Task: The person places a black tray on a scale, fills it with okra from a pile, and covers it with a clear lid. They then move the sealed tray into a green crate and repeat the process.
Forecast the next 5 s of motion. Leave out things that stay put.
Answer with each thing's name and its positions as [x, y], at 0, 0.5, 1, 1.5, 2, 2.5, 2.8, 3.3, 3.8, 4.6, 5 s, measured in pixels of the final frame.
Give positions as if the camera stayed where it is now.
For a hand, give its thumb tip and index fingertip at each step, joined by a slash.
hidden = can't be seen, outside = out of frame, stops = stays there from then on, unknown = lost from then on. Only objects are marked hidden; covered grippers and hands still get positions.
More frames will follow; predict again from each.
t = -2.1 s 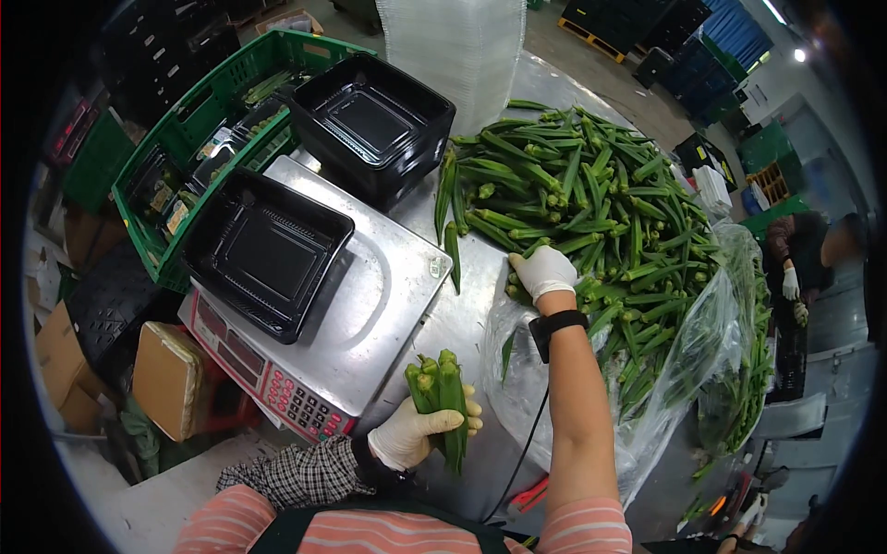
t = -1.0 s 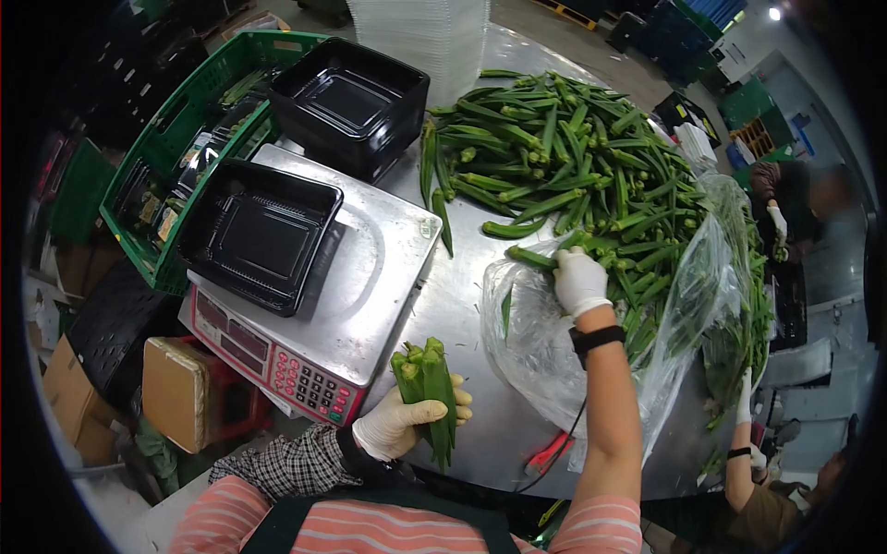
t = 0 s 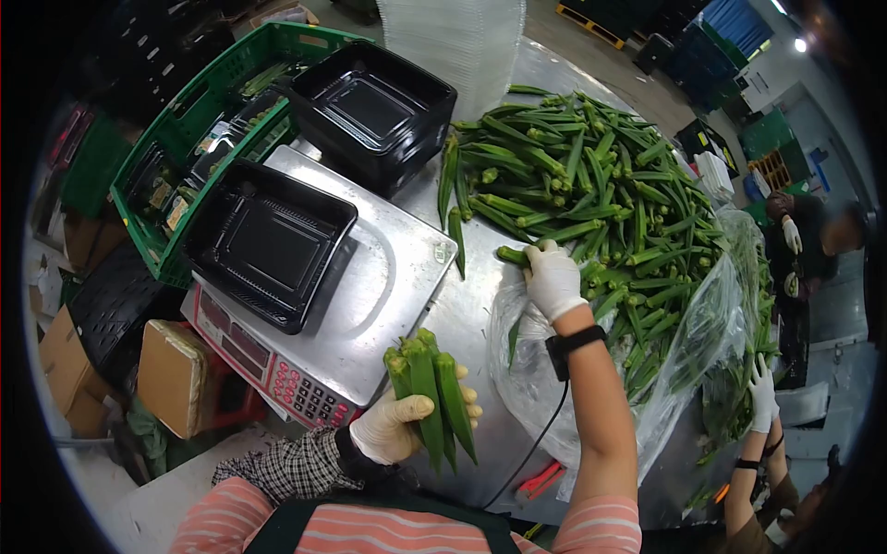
bunch of okra: [430, 391] [395, 412] [220, 234] [251, 244] stops
okra pod: [455, 404] [415, 437] hidden hidden hidden hidden hidden hidden hidden hidden hidden
okra pod: [518, 258] [541, 321] [225, 222] hidden hidden hidden hidden hidden hidden hidden hidden
bunch of okra: hidden hidden hidden hidden hidden [573, 338] [551, 373] [447, 423] [413, 413] [434, 435] [273, 289]
left hand: [426, 401]/[458, 369] [370, 426]/[431, 391] [167, 220]/[215, 212] [262, 415]/[301, 398] [368, 458]/[401, 442] [437, 477]/[457, 471] [444, 461]/[462, 446] [442, 450]/[458, 436] [422, 415]/[449, 409] [408, 459]/[453, 437] [218, 325]/[230, 266]
right hand: [528, 266]/[531, 257] [567, 312]/[524, 295] [241, 223]/[248, 214] [545, 202]/[576, 161] [545, 231]/[546, 198] [601, 328]/[596, 314] [569, 367]/[563, 351] [500, 362]/[486, 332] [498, 347]/[479, 321] [524, 436]/[508, 423] [540, 360]/[550, 331]

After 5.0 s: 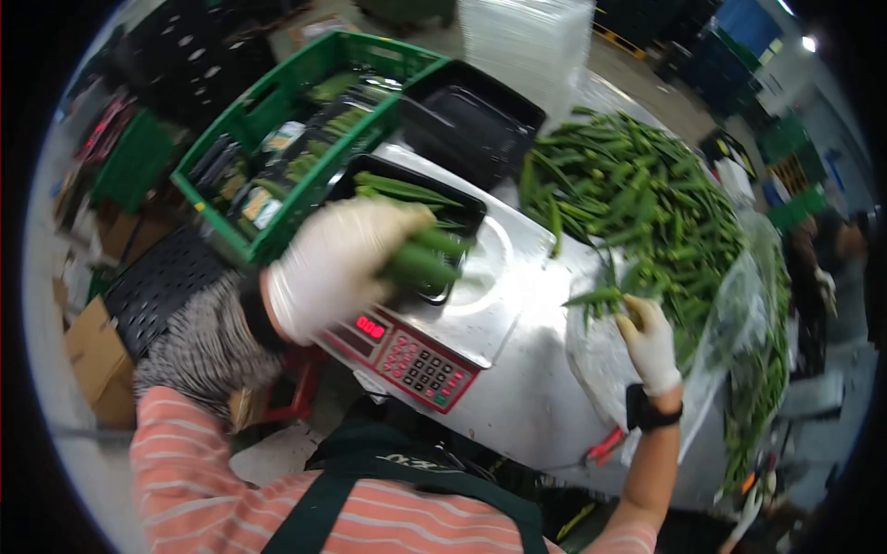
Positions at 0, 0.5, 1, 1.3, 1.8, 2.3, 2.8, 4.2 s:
bunch of okra: [427, 260] [394, 209] [394, 209] [394, 209] hidden hidden hidden hidden
okra pod: hidden hidden [622, 281] [507, 339] [409, 219] [348, 174] [349, 182] hidden
left hand: [393, 283]/[427, 228] [328, 348]/[357, 303] [402, 441]/[417, 421] [425, 409]/[444, 349] [354, 245]/[379, 197] [276, 211]/[286, 174] [269, 231]/[278, 200] [329, 272]/[340, 251]
right hand: [622, 322]/[628, 300] [626, 283]/[630, 279] [614, 297]/[618, 295] [489, 367]/[497, 353] [440, 360]/[451, 312] [442, 227]/[445, 203] [433, 217]/[443, 209] [600, 233]/[583, 238]

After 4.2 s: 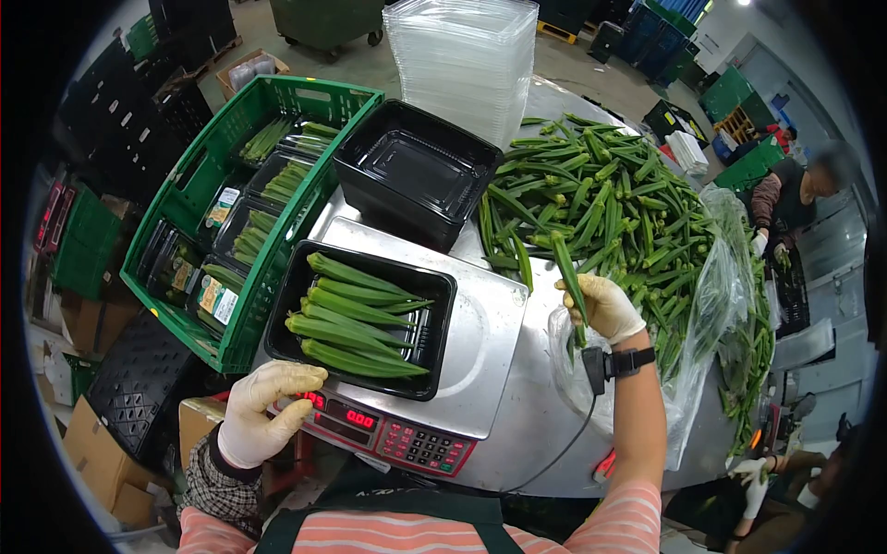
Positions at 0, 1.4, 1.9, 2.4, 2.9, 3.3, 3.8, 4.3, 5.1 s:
black plastic tray: [360, 319] [360, 319] [360, 319] [360, 319] [360, 319] [360, 319] [360, 319] [355, 320] [346, 301]
clear plastic lid: hidden hidden [444, 10] [449, 10] [450, 1] [446, 5] outside [336, 319] [327, 300]
bunch of okra: [352, 319] [352, 319] [352, 319] [352, 319] [352, 319] [352, 319] [352, 319] [349, 322] [341, 303]
left hand: [310, 407]/[315, 385] [265, 380]/[263, 354] [250, 388]/[244, 363] [237, 378]/[230, 357] [224, 384]/[218, 365] [226, 388]/[221, 369] [218, 362]/[195, 313] [281, 361]/[268, 313] [269, 328]/[262, 306]
right hand: [577, 277]/[559, 284] [571, 268]/[569, 265] [480, 65]/[480, 51] [494, 28]/[498, 33] [495, 24]/[502, 27] [479, 32]/[494, 26] [516, 18]/[512, 33] [410, 276]/[426, 272] [373, 241]/[401, 248]

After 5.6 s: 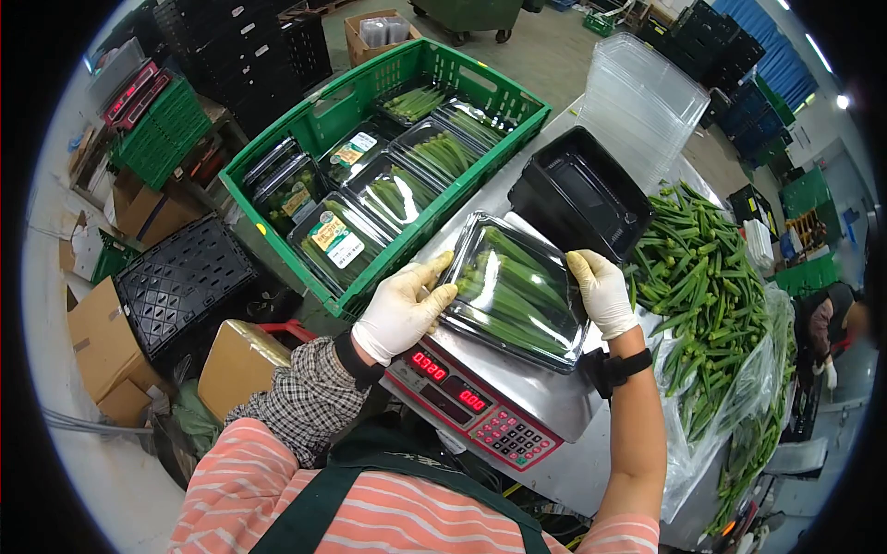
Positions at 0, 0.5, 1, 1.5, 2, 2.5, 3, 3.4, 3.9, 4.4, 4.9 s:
black plastic tray: [511, 294] [515, 293] [519, 301] [351, 126] [358, 139] stops
clear plastic lid: [511, 289] [514, 291] [518, 300] [348, 120] [359, 135] stops
black plastic tray: [586, 190] [586, 190] [586, 190] [586, 190] [586, 190] [586, 190] [586, 189] [607, 177] [529, 319] stops
bunch of okra: [509, 294] [514, 293] [516, 302] [352, 127] [359, 139] stops
pair of okra pods: hidden hidden hidden hidden hidden hidden hidden hidden [675, 327] [627, 348] [573, 431]
left hand: [451, 292]/[445, 254] [476, 196]/[473, 216] [475, 270]/[473, 273] [320, 134]/[330, 142] [354, 144]/[336, 153] [379, 178]/[361, 178] [303, 216]/[312, 198] [368, 309]/[381, 275] [510, 446]/[526, 436] [625, 446]/[627, 397] [611, 411]/[614, 410]
right hand: [569, 255]/[568, 258] [590, 265]/[593, 249] [596, 305]/[579, 302] [585, 234]/[570, 226] [611, 298]/[588, 293] [611, 323]/[595, 322] [623, 195]/[626, 189] [594, 247]/[610, 248] [674, 319]/[678, 322] [652, 382]/[646, 380] [673, 323]/[670, 331]

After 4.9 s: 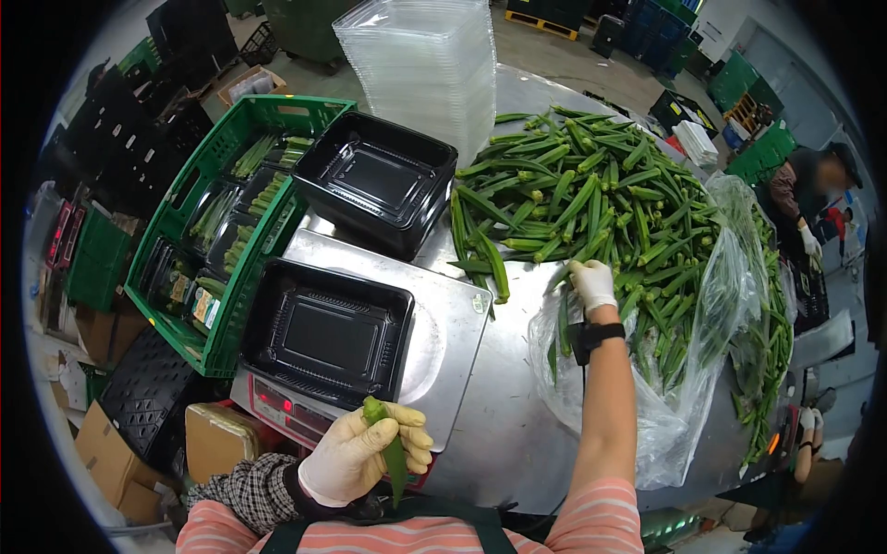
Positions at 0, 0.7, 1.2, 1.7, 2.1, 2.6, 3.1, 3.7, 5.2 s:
pair of okra pods: [388, 446] [409, 460] [373, 498] [320, 306] [336, 315] stops
bunch of okra: hidden hidden hidden hidden hidden hidden hidden [630, 366] [493, 490]
left hand: [384, 422]/[415, 417] [376, 476]/[412, 446] [342, 503]/[369, 487] [249, 439]/[266, 385] [408, 493]/[428, 472] [410, 465]/[421, 446] [455, 476]/[471, 460] [521, 488]/[535, 479] [508, 496]/[520, 480]
right hand: [574, 264]/[576, 276] [403, 500]/[418, 501] [474, 459]/[493, 441] [333, 374]/[330, 321] [552, 236]/[563, 174] [478, 169]/[496, 139] [570, 333]/[556, 291] [607, 405]/[610, 392] [653, 414]/[657, 409]

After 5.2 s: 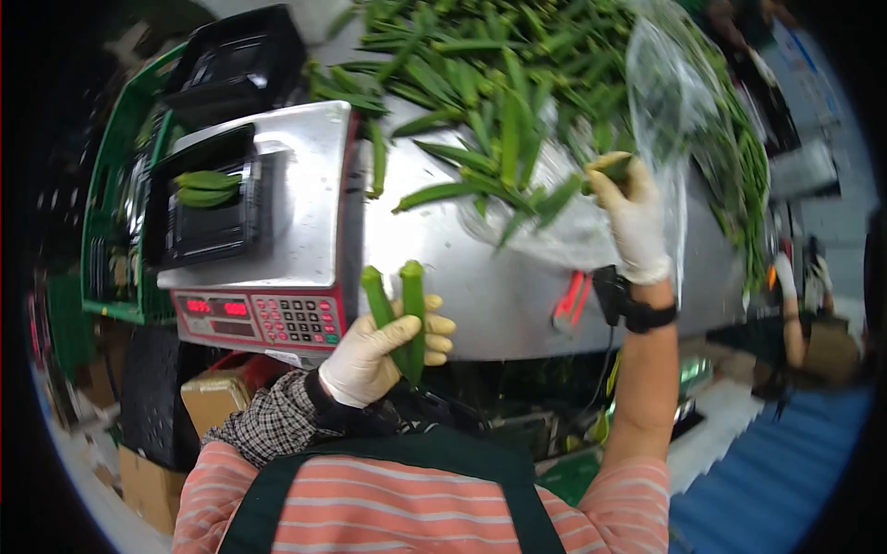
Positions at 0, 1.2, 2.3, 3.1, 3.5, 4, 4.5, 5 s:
bunch of okra: [398, 319] [380, 311] [407, 278] [414, 273] [395, 272] [380, 285] [374, 272] [366, 292]
okra pod: hidden hidden hidden hidden hidden [480, 56] [480, 126] [404, 280]
left hand: [413, 320]/[436, 301] [397, 317]/[417, 295] [427, 275]/[442, 258] [435, 277]/[453, 255] [417, 281]/[427, 254] [403, 296]/[412, 263] [392, 279]/[418, 238] [386, 293]/[403, 258]
right hand: [592, 183]/[596, 177] [517, 199]/[520, 184] [501, 251]/[477, 233] [445, 241]/[419, 213] [466, 99]/[476, 73] [507, 49]/[498, 41] [501, 149]/[484, 155] [544, 149]/[551, 149]

